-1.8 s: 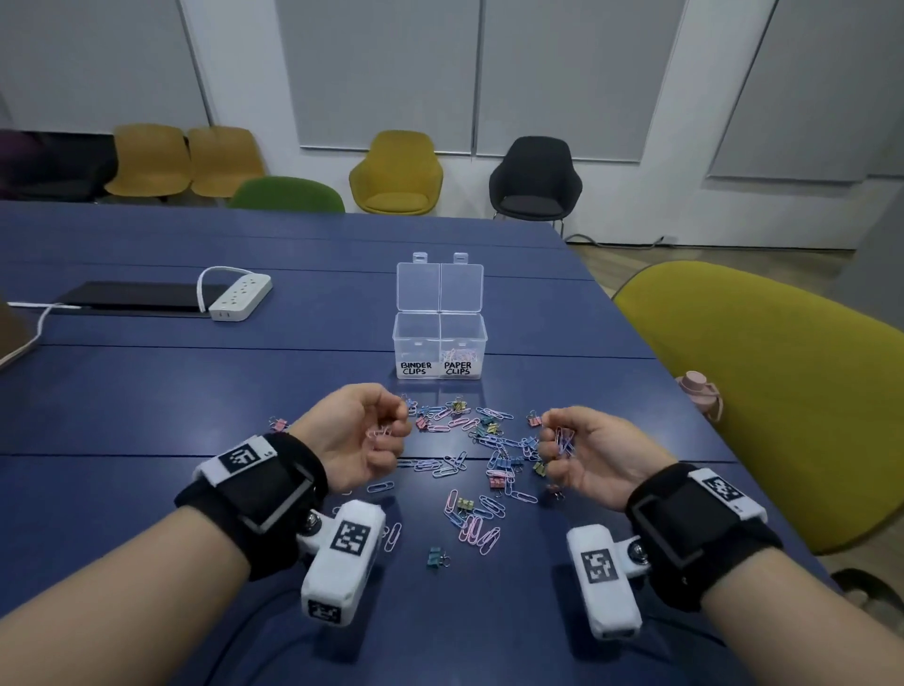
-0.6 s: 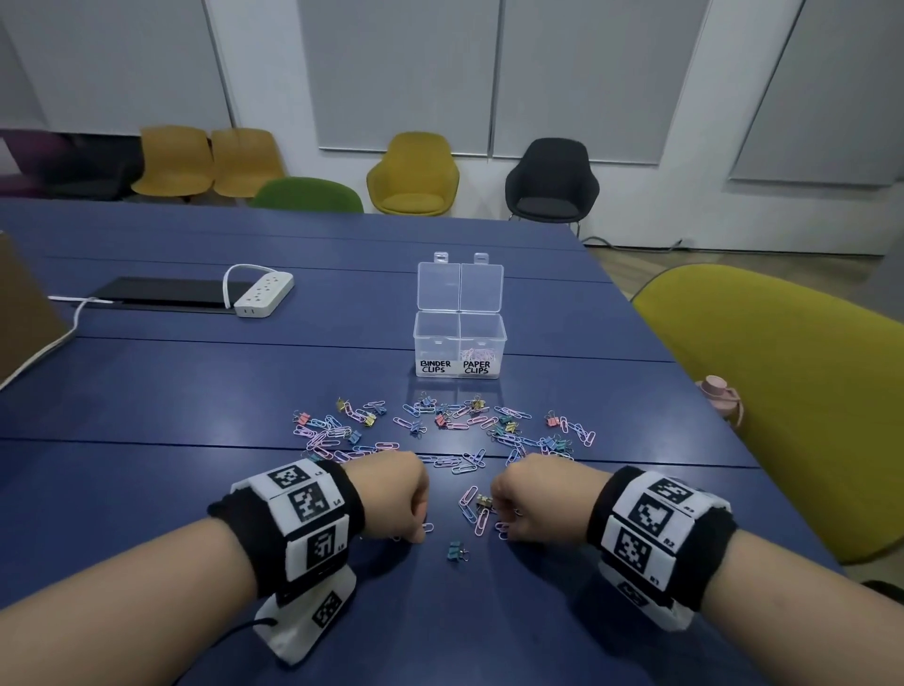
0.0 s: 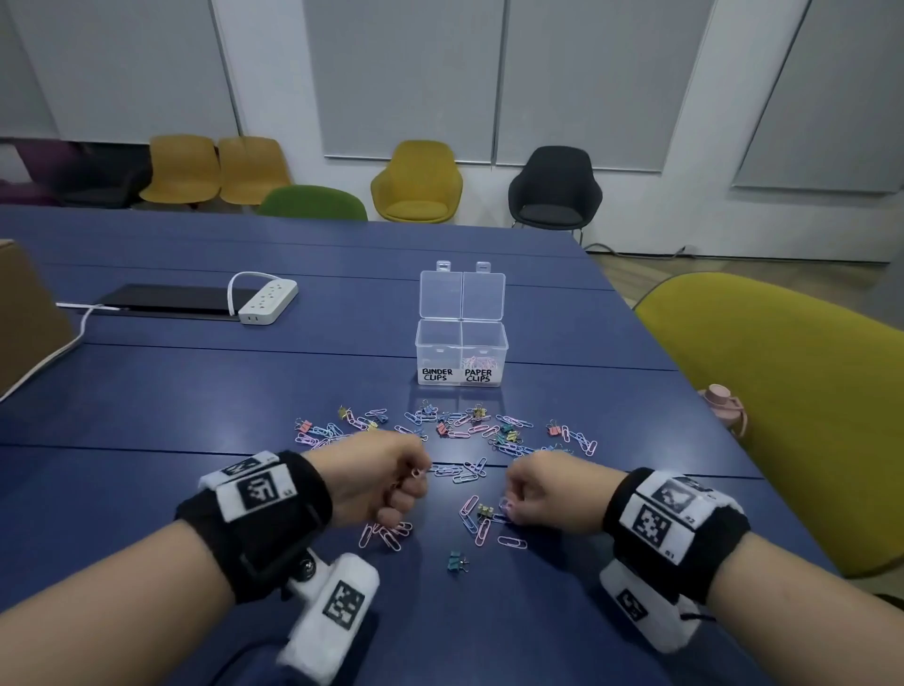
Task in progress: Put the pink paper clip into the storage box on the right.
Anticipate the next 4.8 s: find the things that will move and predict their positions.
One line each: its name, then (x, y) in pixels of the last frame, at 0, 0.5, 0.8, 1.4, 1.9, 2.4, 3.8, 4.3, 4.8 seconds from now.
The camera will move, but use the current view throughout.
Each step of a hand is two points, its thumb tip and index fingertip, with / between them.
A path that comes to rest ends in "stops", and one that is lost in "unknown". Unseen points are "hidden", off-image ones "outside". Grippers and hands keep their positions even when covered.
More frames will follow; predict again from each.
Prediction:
bunch of pink paper clips: (418, 472) (405, 448) hidden hidden hidden hidden hidden hidden hidden
bunch of pink and blue paper clips: hidden hidden hidden hidden hidden hidden hidden (475, 356) (508, 419)
left hand: (427, 470)/(414, 469) (425, 444)/(417, 434) (456, 392)/(464, 381) (458, 260)/(483, 290) (478, 352)/(472, 366) (485, 418)/(487, 399) (483, 410)/(479, 414) (475, 349)/(484, 344) (517, 442)/(518, 432)
right hand: (509, 509)/(517, 512) (540, 415)/(544, 425) (515, 408)/(549, 427) (497, 249)/(508, 277) (520, 266)/(514, 292) (584, 447)/(601, 433) (581, 451)/(576, 444) (588, 388)/(593, 382) (547, 434)/(562, 432)

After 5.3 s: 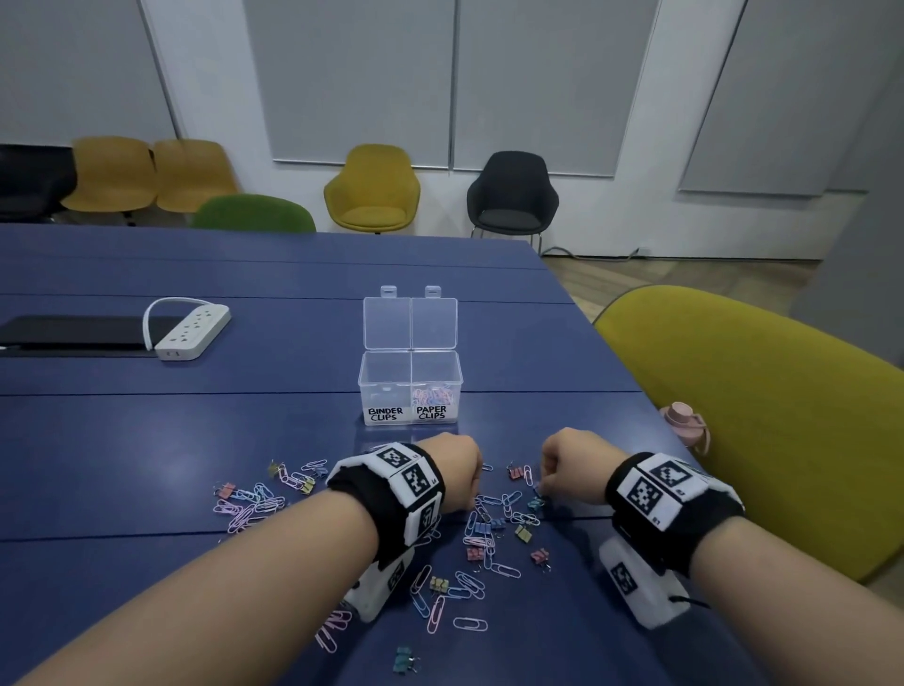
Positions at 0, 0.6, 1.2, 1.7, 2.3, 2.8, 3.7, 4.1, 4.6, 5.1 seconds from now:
bunch of pink and blue paper clips: hidden hidden (418, 438) hidden hidden hidden hidden hidden (400, 459) (391, 483)
left hand: (466, 489)/(469, 497) (460, 495)/(459, 495) (429, 421)/(433, 426) (450, 444)/(461, 445) (425, 457)/(433, 468) (431, 471)/(429, 464) (448, 470)/(435, 464) (441, 491)/(429, 488) (413, 438)/(411, 443) (403, 464)/(415, 458)
right hand: (541, 481)/(552, 481) (526, 513)/(527, 514) (567, 448)/(568, 444) (550, 452)/(531, 471) (536, 482)/(507, 489) (503, 492)/(518, 486) (502, 509)/(512, 503) (502, 516)/(522, 503) (499, 512)/(518, 509) (494, 515)/(513, 508)

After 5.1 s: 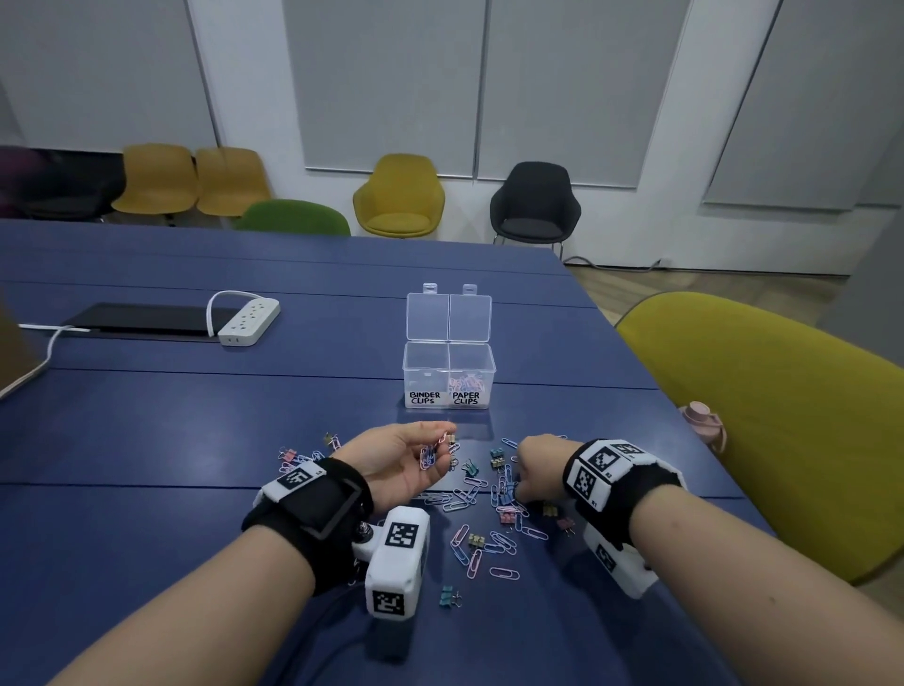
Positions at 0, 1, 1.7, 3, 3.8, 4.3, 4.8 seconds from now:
bunch of pink and blue paper clips: (435, 451) hidden hidden (374, 444) hidden hidden hidden
left hand: (446, 435)/(456, 430) (449, 422)/(456, 441) (456, 501)/(449, 478) (391, 414)/(388, 427) (379, 538)/(354, 532) (350, 559)/(350, 545) (348, 559)/(337, 560)
right hand: (523, 488)/(542, 479) (571, 422)/(565, 422) (530, 442)/(525, 436) (526, 446)/(535, 448) (460, 481)/(448, 498) (385, 556)/(376, 536) (403, 534)/(413, 531)

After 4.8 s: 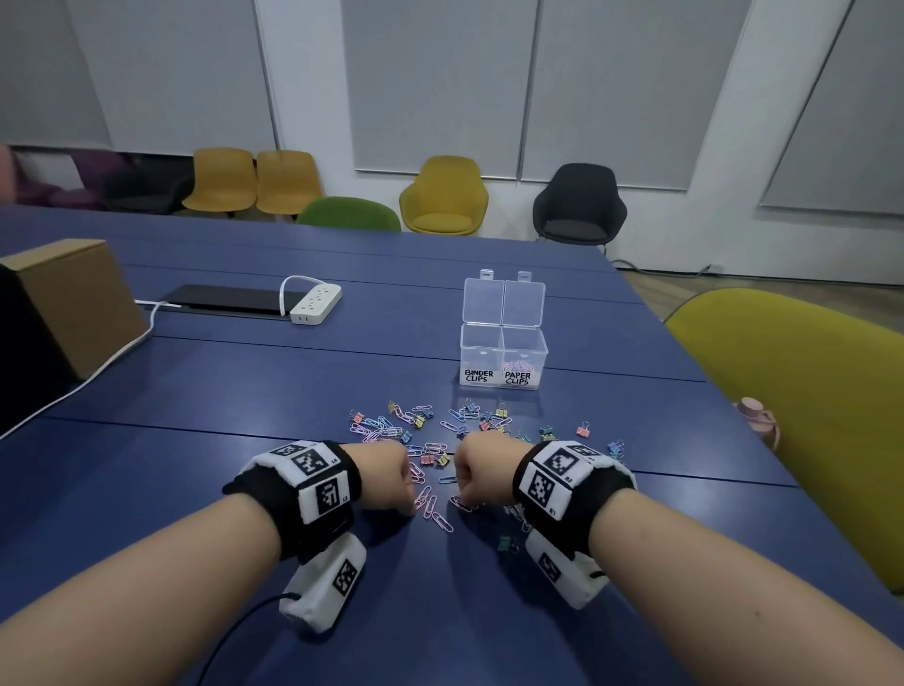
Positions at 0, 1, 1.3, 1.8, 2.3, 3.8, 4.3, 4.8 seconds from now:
left hand: (414, 506)/(404, 507) (487, 383)/(491, 378) (528, 274)/(534, 301) (463, 291)/(471, 302) (387, 457)/(398, 442) (417, 467)/(415, 467) (390, 419)/(400, 415) (382, 376)/(378, 395)
right hand: (463, 488)/(471, 488) (556, 410)/(591, 420) (560, 311)/(570, 331) (518, 278)/(509, 308) (459, 440)/(478, 443) (455, 502)/(457, 484) (474, 470)/(470, 471) (509, 374)/(514, 388)

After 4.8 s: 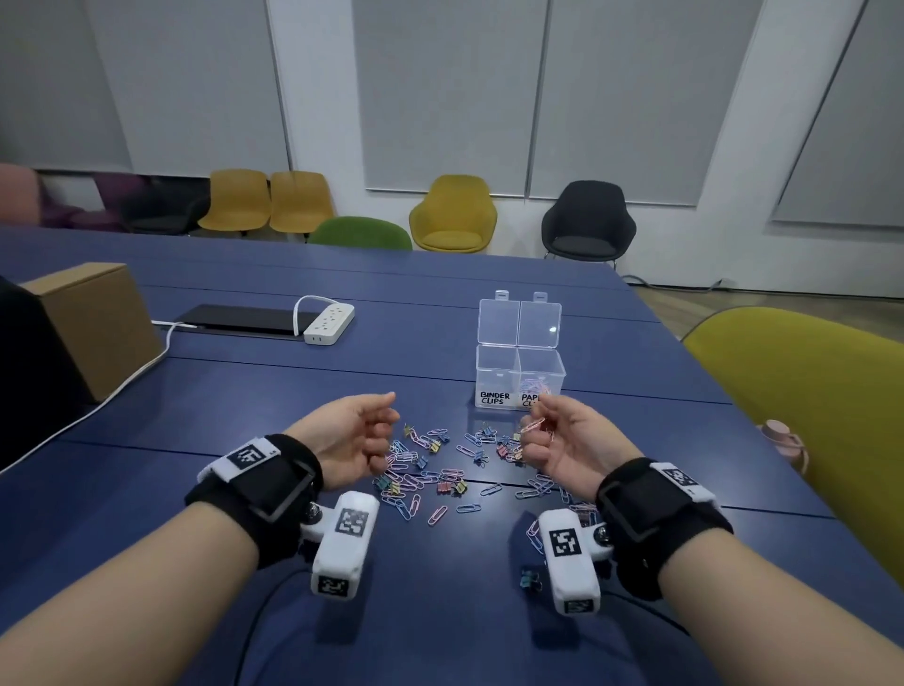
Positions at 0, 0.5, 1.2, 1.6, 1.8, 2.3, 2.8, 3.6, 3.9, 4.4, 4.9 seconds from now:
bunch of pink paper clips: hidden hidden hidden hidden hidden (403, 429) (349, 445) hidden hidden hidden (332, 422)
small bunch of pink paper clips: (533, 423) hidden hidden hidden hidden (510, 438) (523, 444) hidden hidden hidden (498, 416)
left hand: (399, 401)/(395, 421) (397, 508)/(427, 493) (414, 506)/(414, 498) (414, 503)/(409, 496) (419, 502)/(416, 498) (405, 430)/(404, 432) (365, 410)/(360, 428) (388, 470)/(384, 459) (386, 465)/(383, 465) (392, 471)/(376, 470) (341, 407)/(333, 410)
right hand: (529, 399)/(536, 415) (468, 477)/(480, 489) (463, 520)/(474, 505) (485, 534)/(502, 529) (485, 537)/(498, 532) (505, 446)/(518, 444) (503, 407)/(514, 421) (416, 487)/(421, 469) (431, 475)/(436, 466) (433, 483)/(438, 474) (484, 410)/(493, 409)

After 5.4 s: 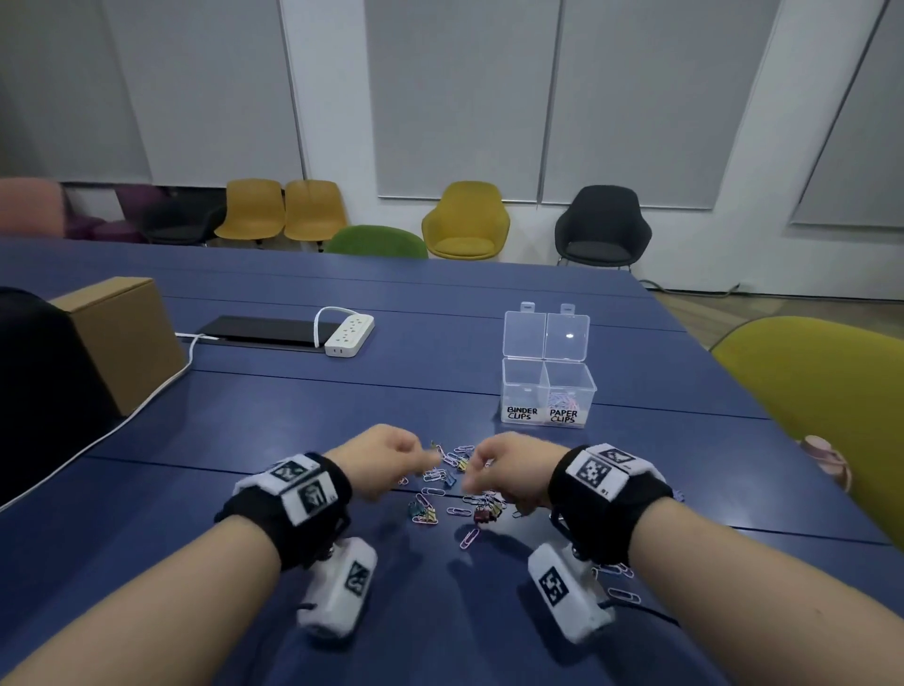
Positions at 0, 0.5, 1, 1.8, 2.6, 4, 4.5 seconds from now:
bunch of pink paper clips: hidden hidden hidden (403, 413) (406, 463) hidden hidden
left hand: (441, 454)/(414, 470) (427, 515)/(428, 495) (423, 504)/(423, 510) (409, 423)/(389, 432) (430, 434)/(411, 442) (523, 291)/(549, 320) (450, 434)/(447, 437)
right hand: (459, 488)/(471, 485) (464, 536)/(460, 507) (475, 523)/(474, 506) (475, 448)/(481, 460) (543, 442)/(568, 447) (567, 310)/(568, 328) (554, 346)/(554, 363)

